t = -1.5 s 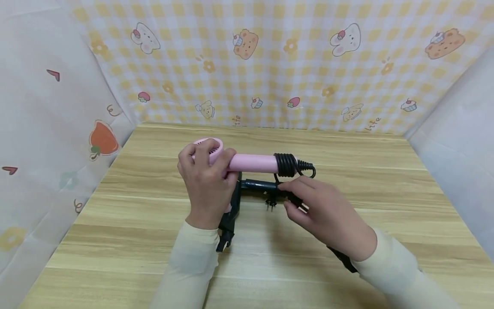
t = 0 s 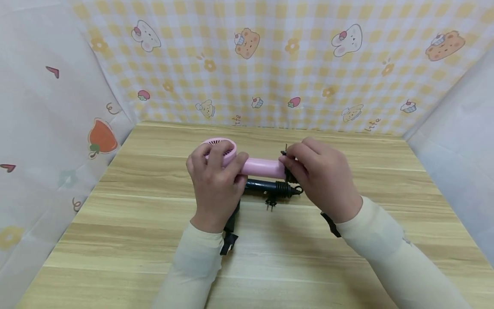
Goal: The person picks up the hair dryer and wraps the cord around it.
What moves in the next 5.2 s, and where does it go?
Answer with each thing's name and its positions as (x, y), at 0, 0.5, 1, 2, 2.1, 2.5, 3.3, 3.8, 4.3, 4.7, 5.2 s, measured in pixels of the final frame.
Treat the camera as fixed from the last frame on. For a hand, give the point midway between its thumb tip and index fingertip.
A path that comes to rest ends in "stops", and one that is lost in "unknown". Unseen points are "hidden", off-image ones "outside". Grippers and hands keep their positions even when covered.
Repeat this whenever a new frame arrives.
right hand: (282, 161) (275, 165) (280, 160) (276, 169) (276, 173) (277, 183) (273, 180) (273, 180) (272, 180) (274, 182) (277, 185)

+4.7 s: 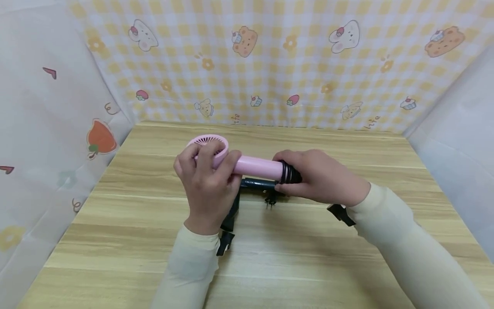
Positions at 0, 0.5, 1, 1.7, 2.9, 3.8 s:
pink hair dryer with black cord: (244, 166) (248, 166) (249, 168) (248, 160) (268, 197) (264, 193)
left hand: (231, 157) (234, 158) (236, 159) (240, 157) (264, 197) (259, 191)
right hand: (272, 180) (275, 184) (276, 174) (296, 161) (317, 187) (300, 193)

